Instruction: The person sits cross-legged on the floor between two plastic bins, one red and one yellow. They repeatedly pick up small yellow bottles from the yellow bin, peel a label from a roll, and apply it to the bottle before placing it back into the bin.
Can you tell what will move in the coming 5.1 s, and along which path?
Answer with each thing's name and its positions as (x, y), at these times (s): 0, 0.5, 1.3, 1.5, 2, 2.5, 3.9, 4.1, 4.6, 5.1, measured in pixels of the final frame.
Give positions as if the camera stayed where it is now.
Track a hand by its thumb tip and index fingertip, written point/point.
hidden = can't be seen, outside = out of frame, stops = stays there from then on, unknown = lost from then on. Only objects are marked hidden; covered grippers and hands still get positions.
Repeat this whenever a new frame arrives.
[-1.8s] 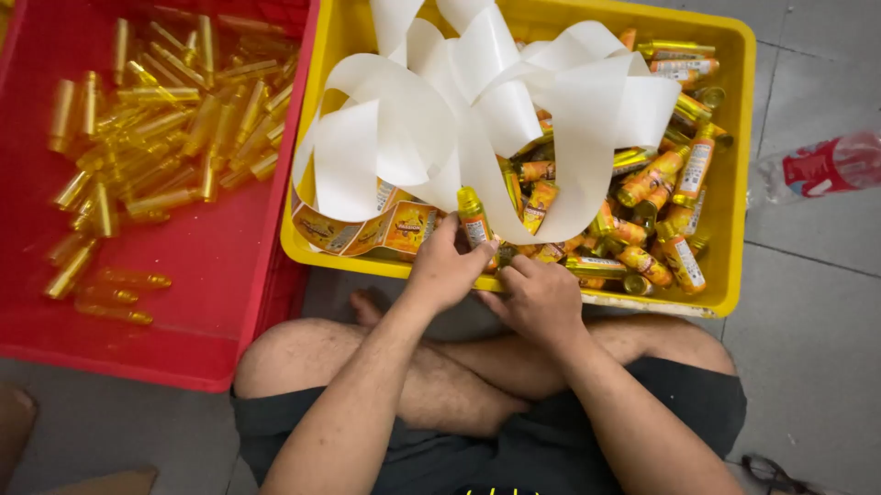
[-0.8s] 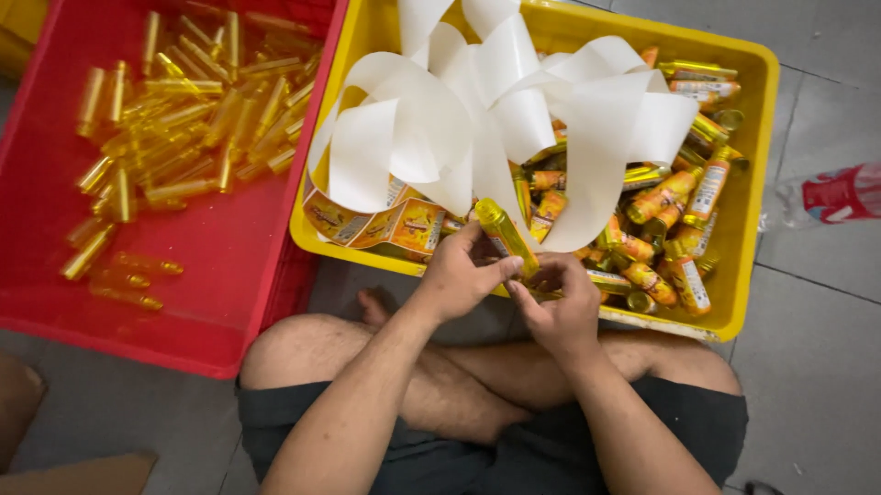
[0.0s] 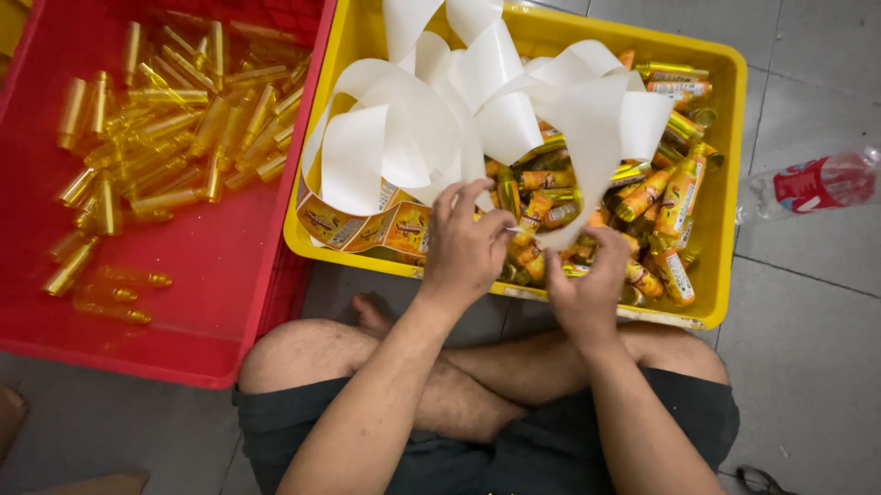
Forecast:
long white backing strip with orange labels: (471, 121) (453, 113) (456, 126) (457, 129) (458, 124) (457, 134) (436, 122) stops
orange Passion label: hidden hidden (463, 198) (443, 211) (470, 224) hidden (282, 216) (182, 233) (140, 280) (403, 239)
small translucent yellow bottle: (135, 278) (135, 278) (135, 278) (135, 278) (135, 278) (135, 278) (135, 278) (135, 278) (122, 257) (99, 221)
left hand: (511, 226)/(510, 226) (322, 173)/(249, 161) (451, 247)/(434, 172) (448, 244)/(427, 168) (455, 246)/(450, 176) (455, 256)/(475, 187) (236, 245)/(175, 216) (174, 268)/(143, 252) (137, 309)/(139, 305) (134, 211)/(108, 205)
right hand: (548, 253)/(583, 230) (552, 184)/(567, 159) (460, 236)/(450, 208) (459, 229)/(452, 207) (471, 238)/(467, 216) (508, 216)/(492, 220) (293, 216)/(304, 233) (189, 230)/(209, 249) (146, 275)/(169, 292) (422, 243)/(430, 265)

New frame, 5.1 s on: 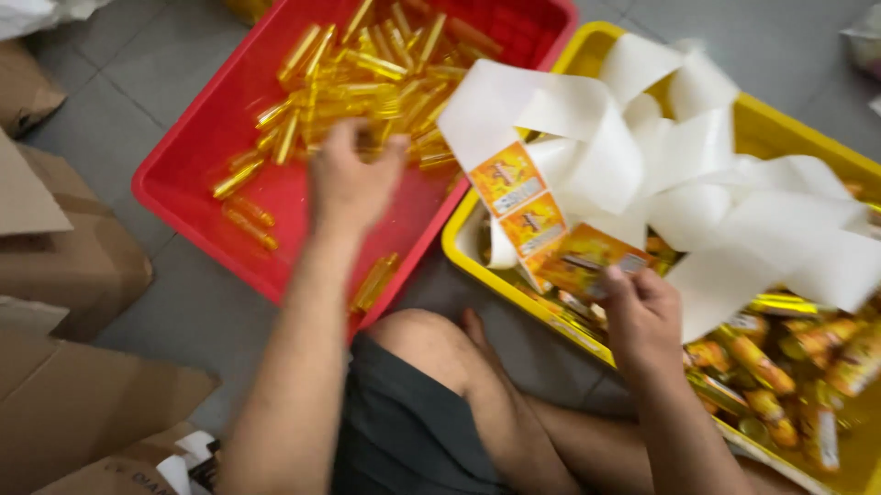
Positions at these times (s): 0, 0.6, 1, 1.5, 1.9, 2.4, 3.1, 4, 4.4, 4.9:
long white backing strip with orange labels: (633, 172) (633, 172) (633, 172) (633, 172) (633, 172) (643, 183) (626, 165) (791, 186) stops
orange Passion label: (592, 264) (737, 301) (757, 316) (750, 315) (742, 316) outside outside (849, 330) (731, 334) (713, 335)
small translucent yellow bottle: (361, 140) (672, 254) (673, 259) (682, 265) (674, 266) (717, 316) (769, 187) (710, 252) (679, 280) (703, 290)
left hand: (399, 144)/(372, 130) (672, 267)/(671, 239) (657, 262)/(672, 238) (679, 264)/(679, 235) (671, 257)/(683, 245) (719, 341)/(723, 277) (754, 176)/(745, 179) (720, 262)/(722, 257) (668, 284)/(687, 253) (700, 279)/(723, 252)
right hand: (614, 275)/(608, 298) (757, 308)/(750, 300) (759, 305)/(748, 331) (772, 311)/(752, 326) (764, 312)/(745, 324) outside outside (879, 332)/(867, 348) (746, 331)/(741, 338) (728, 330)/(721, 335)

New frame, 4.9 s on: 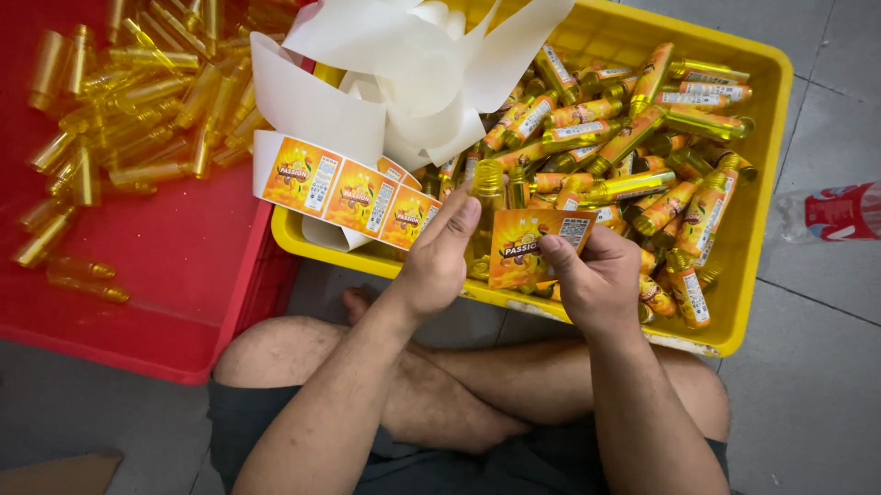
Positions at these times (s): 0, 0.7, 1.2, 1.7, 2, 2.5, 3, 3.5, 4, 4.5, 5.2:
small translucent yellow bottle: (486, 213) (493, 214) (497, 216) (499, 224) (497, 227) (500, 231) (500, 232) (506, 236) (500, 231) (499, 212) (496, 210)
left hand: (473, 205)/(503, 165) (487, 207)/(524, 166) (492, 208)/(524, 171) (486, 217)/(524, 181) (480, 219)/(525, 186) (478, 226)/(522, 201) (549, 321)/(535, 208) (538, 276)/(543, 216) (537, 264)/(541, 208) (516, 224)/(508, 167) (516, 219)/(493, 168)
right hand: (549, 238)/(547, 244) (549, 238)/(546, 240) (545, 238)/(543, 240) (541, 241)/(540, 242) (542, 239)/(539, 241) (544, 242)/(540, 239) (545, 240)/(546, 247) (556, 239)/(552, 251) (551, 244)/(551, 256) (547, 246)/(558, 267) (536, 247)/(552, 266)

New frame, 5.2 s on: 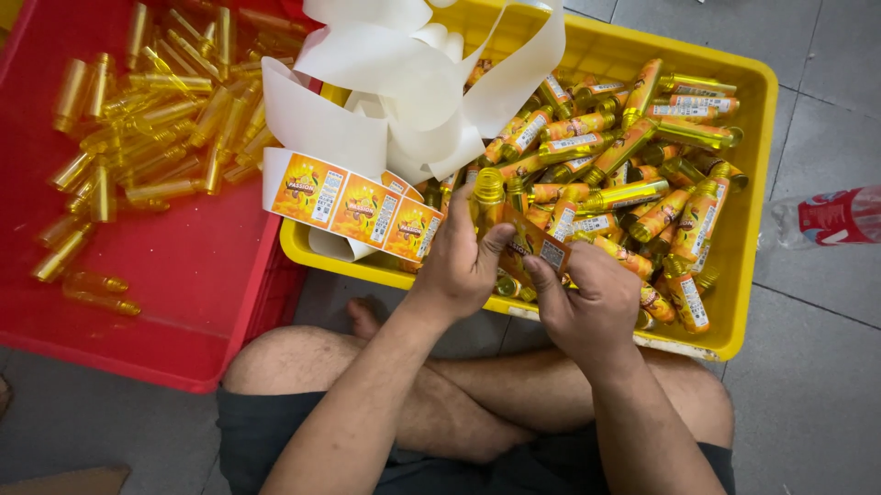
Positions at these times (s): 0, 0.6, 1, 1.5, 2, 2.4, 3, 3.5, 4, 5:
orange Passion label: (530, 245) (541, 253) (544, 264) (542, 265) (538, 255) (531, 236) (538, 250) (534, 243) (520, 227) (601, 181)
small translucent yellow bottle: (489, 220) (494, 229) (513, 253) (514, 254) (511, 239) (512, 227) (529, 241) (528, 235) (515, 221) (602, 181)
left hand: (508, 228)/(485, 180) (504, 244)/(510, 191) (526, 283)/(537, 231) (518, 277)/(522, 235) (517, 267)/(509, 215) (521, 262)/(511, 201) (530, 282)/(537, 236) (521, 259)/(527, 222) (529, 255)/(523, 218) (510, 218)/(479, 176)
right hand: (527, 254)/(544, 272) (561, 249)/(555, 274) (574, 244)/(562, 275) (572, 241)/(560, 268) (562, 242)/(552, 266) (571, 222)/(560, 235) (564, 231)/(558, 251) (555, 224)/(547, 245) (535, 227)/(528, 243) (601, 190)/(614, 180)

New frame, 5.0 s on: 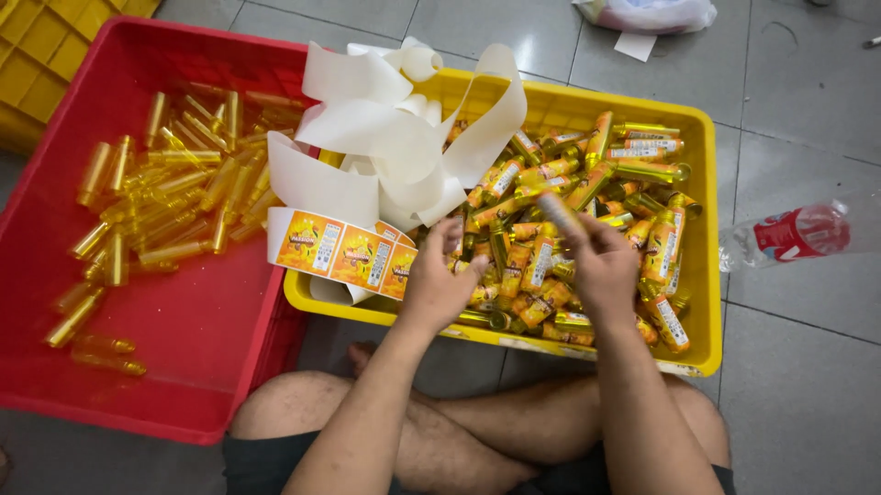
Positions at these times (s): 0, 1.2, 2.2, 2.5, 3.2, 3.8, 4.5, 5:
long white backing strip with orange labels: (380, 168) (357, 176) (401, 170) (389, 170) (395, 170) (381, 159) stops
orange Passion label: (401, 272) (397, 270) (481, 220) (462, 228) (459, 260) (374, 225) (402, 219) (193, 250)
left hand: (486, 258)/(457, 224) (299, 242)/(262, 228) (457, 263)/(453, 248) (458, 264)/(461, 266) (449, 279)/(467, 265) (404, 225)/(405, 249) (392, 237)/(380, 216) (181, 298)/(168, 284)
right hand: (564, 229)/(576, 220) (434, 285)/(435, 264) (490, 244)/(531, 211) (459, 260)/(455, 252) (474, 264)/(460, 258) (640, 237)/(627, 237) (437, 233)/(435, 249) (231, 253)/(245, 274)

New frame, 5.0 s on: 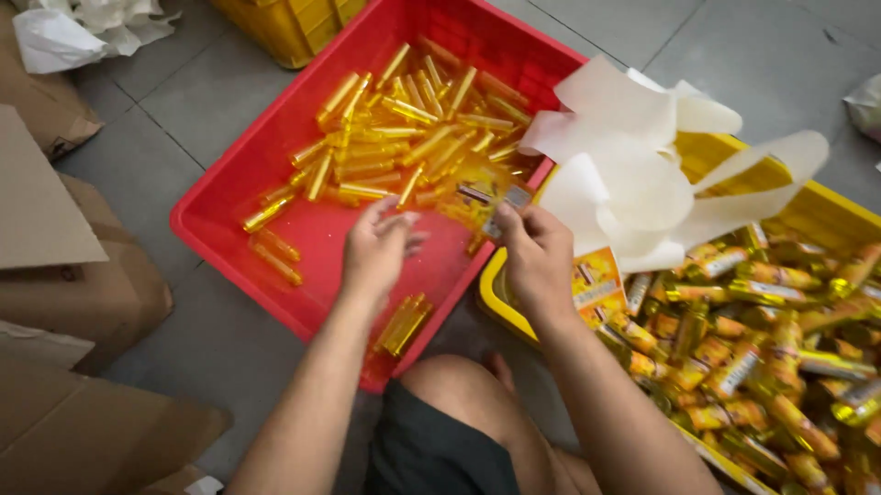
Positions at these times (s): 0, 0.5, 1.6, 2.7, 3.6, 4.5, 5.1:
orange Passion label: (483, 195) (554, 261) (665, 363) (843, 352) (826, 357) (819, 364) (775, 383)
small translucent yellow bottle: (278, 245) hidden hidden (785, 320) (782, 296) (789, 279) (821, 336)
left hand: (407, 220)/(392, 200) (335, 235)/(291, 224) (341, 221)/(312, 206) (719, 351)/(723, 332) (705, 260)/(696, 245) (711, 292)/(709, 247) (733, 339)/(744, 311)
right hand: (499, 210)/(496, 233) (572, 270)/(566, 281) (687, 381)/(673, 390) (862, 371)/(845, 370) (830, 365)/(826, 378) (836, 390)/(831, 386) (798, 381)/(789, 387)

